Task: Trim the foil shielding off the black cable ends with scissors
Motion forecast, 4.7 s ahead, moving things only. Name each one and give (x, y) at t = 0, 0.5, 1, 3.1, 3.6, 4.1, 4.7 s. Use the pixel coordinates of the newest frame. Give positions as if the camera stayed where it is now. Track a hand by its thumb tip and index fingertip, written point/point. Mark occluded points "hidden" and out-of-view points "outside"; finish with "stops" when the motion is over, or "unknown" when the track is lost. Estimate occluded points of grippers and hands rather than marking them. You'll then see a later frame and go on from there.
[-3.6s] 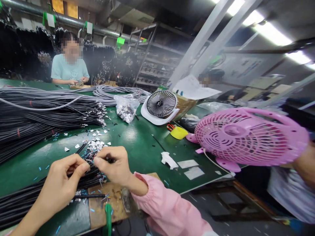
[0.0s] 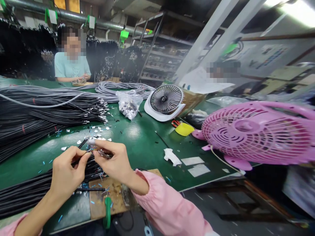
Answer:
black thread snip scissors: (104, 153) (108, 139) (104, 142) (102, 154) (98, 162) (95, 160) (98, 158)
single black cable: (80, 158) (63, 162) hidden hidden hidden hidden hidden
pile of foil scraps: (94, 141) (94, 141) (94, 141) (94, 141) (94, 141) (94, 141) (92, 170)
left hand: (87, 152)/(86, 161) (58, 167)/(56, 156) unknown
right hand: (93, 152)/(84, 146) (99, 138)/(92, 135) (100, 143)/(92, 141) (99, 155)/(88, 156) (98, 160)/(86, 165) (96, 162)/(86, 168) (98, 160)/(88, 162)

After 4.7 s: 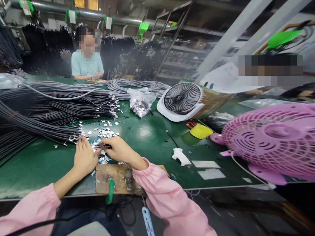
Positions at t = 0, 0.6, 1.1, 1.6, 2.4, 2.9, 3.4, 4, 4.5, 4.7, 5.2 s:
black thread snip scissors: (106, 146) (104, 151) (103, 152) (106, 142) (103, 138) (105, 141) (102, 152) (96, 137) (95, 139) (94, 140) (94, 142)
bundle of black cables with red tie: (27, 123) (36, 124) (38, 134) (51, 142) stops
single black cable: hidden hidden hidden (65, 134) (79, 137) (79, 142) stops
left hand: (100, 149)/(88, 137) (41, 134)/(43, 119) (52, 134)/(48, 133) (74, 133)/(75, 135) (88, 133)/(90, 136) (87, 140)/(91, 138) (85, 138)/(88, 148) (85, 138)/(88, 143) (86, 138)/(88, 144) stops
right hand: (106, 148)/(97, 149) (104, 151)/(96, 152) (104, 152)/(97, 153) (97, 144)/(93, 143) (95, 135)/(92, 138) (96, 138)/(93, 140) (96, 141)/(92, 146) (95, 137)/(98, 137) (95, 140)/(97, 137) (95, 143)/(97, 137) (96, 144)/(97, 140)

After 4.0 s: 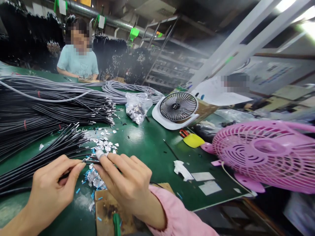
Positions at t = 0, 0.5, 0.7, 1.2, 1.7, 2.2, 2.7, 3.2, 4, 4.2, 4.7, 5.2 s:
black thread snip scissors: (97, 161) (94, 162) (92, 163) (92, 165) (108, 159) (91, 193) (92, 193) (103, 170) (106, 161) (104, 163) (96, 164) (98, 165)
single black cable: (71, 167) (71, 169) (71, 170) (72, 169) (75, 170) (84, 178) (84, 178) (77, 182) (72, 166) (71, 168) (70, 166) (69, 161)
left hand: (81, 162)/(84, 169) (81, 162)/(84, 170) (80, 162)/(84, 172) (82, 163)/(85, 171) (83, 167)/(88, 172) (88, 176)/(82, 187) (88, 177)/(86, 184) (86, 176)/(87, 189) (84, 162)/(84, 168) (83, 163)/(83, 169) (76, 162)/(80, 165) (81, 160)/(83, 161)
right hand: (96, 163)/(99, 159) (95, 165)/(97, 159) (94, 167)/(96, 159) (94, 168)/(96, 161) (95, 161)/(94, 159) (97, 180)/(98, 183) (100, 183)/(100, 184) (95, 183)/(96, 187) (89, 158)/(95, 170) (88, 159)/(92, 171) (91, 165)/(95, 164) (93, 162)/(94, 167)

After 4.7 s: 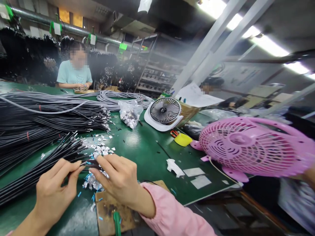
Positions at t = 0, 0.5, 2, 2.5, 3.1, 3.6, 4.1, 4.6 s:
black thread snip scissors: (95, 165) (98, 166) (100, 165) (100, 167) (95, 165) (100, 166) (99, 154) (113, 144)
single black cable: (73, 168) (72, 165) hidden (66, 171) (66, 167) (69, 174) (74, 173) (71, 172)
right hand: (91, 165)/(95, 165) (93, 163)/(94, 168) (86, 159)/(79, 163) (85, 159)/(86, 178) (88, 162)/(81, 167) (86, 164)/(88, 170) (84, 167)/(91, 174) (99, 143)/(105, 156)

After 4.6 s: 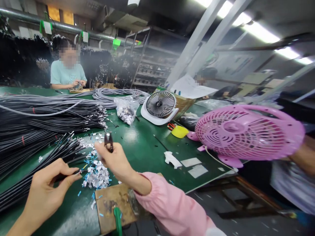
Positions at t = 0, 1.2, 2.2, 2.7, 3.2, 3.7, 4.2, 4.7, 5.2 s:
black thread snip scissors: (109, 143) (99, 154) (90, 194) (100, 164) (102, 164) (96, 168) (97, 166) (103, 168) (97, 170)
left hand: (80, 172)/(77, 179) (82, 171)/(82, 181) (88, 173)/(82, 185) (87, 174)/(84, 182) (79, 174)/(74, 183) (73, 170)/(72, 175) (75, 170)/(74, 178) (80, 168)/(75, 177) (80, 172)/(78, 178)
right hand: (95, 143)/(102, 155) (83, 159)/(98, 170) (81, 181)/(88, 185) (86, 164)/(87, 167) (81, 167)/(85, 165) (81, 166)/(79, 178) (82, 163)/(82, 178) (83, 170)/(88, 177) (86, 172)/(84, 173)

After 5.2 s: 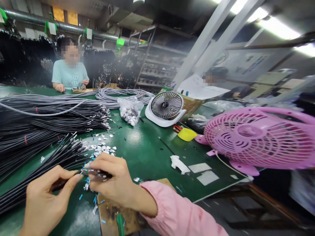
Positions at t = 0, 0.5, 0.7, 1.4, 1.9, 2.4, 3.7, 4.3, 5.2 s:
black thread snip scissors: (98, 173) (100, 159) (102, 156) (100, 171) (104, 167) (103, 165) (103, 159) (106, 154) (95, 167)
single black cable: (70, 175) (72, 182) (72, 181) (72, 178) (71, 177) (74, 178) (75, 174) (80, 180) hidden
left hand: (81, 175)/(79, 181) (80, 178)/(72, 195) (79, 180)/(72, 195) (80, 176)/(75, 189) (81, 177)/(72, 189) (81, 178)/(77, 187) (90, 174)/(80, 177) (86, 174)/(88, 176) (79, 176)/(78, 174)
right hand: (87, 175)/(85, 176) (79, 179)/(92, 182) (89, 171)/(98, 173) (83, 171)/(93, 180) (89, 165)/(89, 173) (91, 171)/(92, 177) (79, 179)/(82, 162) (89, 155)/(88, 153) (85, 169)/(84, 168)

